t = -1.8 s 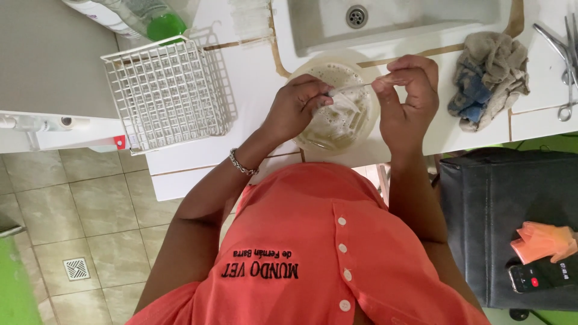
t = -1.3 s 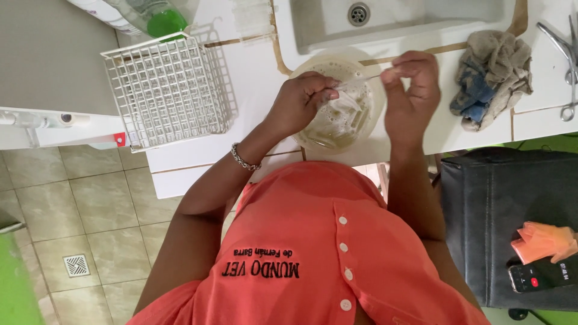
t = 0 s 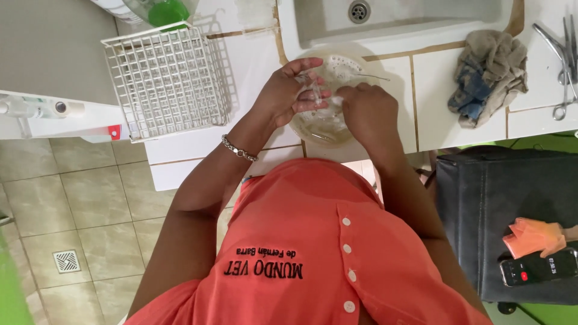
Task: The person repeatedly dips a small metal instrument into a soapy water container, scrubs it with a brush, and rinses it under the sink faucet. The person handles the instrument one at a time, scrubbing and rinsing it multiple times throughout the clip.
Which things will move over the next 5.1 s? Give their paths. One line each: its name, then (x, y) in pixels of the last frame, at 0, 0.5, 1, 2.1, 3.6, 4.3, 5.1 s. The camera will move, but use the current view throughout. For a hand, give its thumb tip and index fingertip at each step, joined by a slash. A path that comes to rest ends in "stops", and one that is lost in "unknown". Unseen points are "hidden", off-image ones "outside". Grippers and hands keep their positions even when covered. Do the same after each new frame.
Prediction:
thin wire test-tube brush: (365, 76) hidden hidden hidden (360, 68) (379, 66) (376, 82)
small clear test tube: (312, 88) (323, 82) (333, 86) hidden hidden hidden hidden
small white scrubbing wad: (336, 99) (332, 92) (340, 81) (344, 98) hidden hidden hidden
left hand: (314, 74)/(320, 65) (329, 75)/(336, 62) (331, 91)/(330, 84) (243, 4)/outside (312, 95)/(318, 94) (324, 98)/(326, 97) (323, 86)/(334, 85)
right hand: (344, 101)/(340, 97) (340, 95)/(339, 88) (346, 79)/(347, 74) (349, 89)/(350, 77) (389, 72)/(388, 74) (421, 77)/(421, 75) (432, 79)/(430, 78)

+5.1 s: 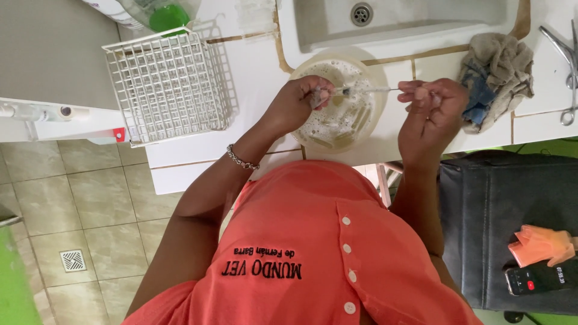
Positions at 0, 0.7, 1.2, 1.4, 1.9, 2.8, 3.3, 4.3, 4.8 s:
thin wire test-tube brush: (372, 90) (353, 92) (371, 82) (356, 105) hidden hidden hidden (349, 78) (349, 78)
small clear test tube: (325, 94) (327, 96) (308, 86) (309, 82) (318, 83) (336, 85) (338, 95) hidden hidden
small white scrubbing wad: hidden hidden hidden hidden hidden (354, 81) (349, 86) (341, 96) (340, 97)
left hand: (320, 93)/(332, 92) (320, 97)/(332, 90) (308, 94)/(310, 83) (315, 90)/(316, 82) (316, 91)/(320, 85) (331, 93)/(339, 85) (343, 99)/(342, 88) (238, 32)/(251, 26) (291, 48)/(283, 43)
right hand: (429, 88)/(426, 86) (404, 84)/(403, 88) (429, 84)/(426, 85) (380, 99)/(380, 101) (347, 85)/(339, 73) (357, 82)/(347, 76) (341, 98)/(341, 89) (348, 95)/(348, 86) (365, 88)/(366, 77)

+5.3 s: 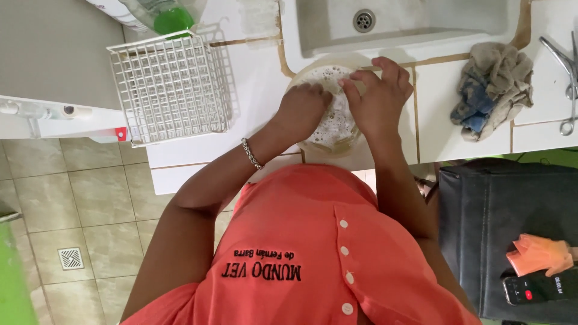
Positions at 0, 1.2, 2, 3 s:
thin wire test-tube brush: (359, 70) (369, 94) (359, 100) (371, 105)
left hand: (319, 105)/(322, 104) (296, 109)/(301, 111) (331, 103)/(336, 95) (332, 95)/(337, 83)
right hand: (346, 81)/(355, 81) (407, 83)/(406, 84) (397, 94)/(394, 94) (415, 112)/(416, 109)

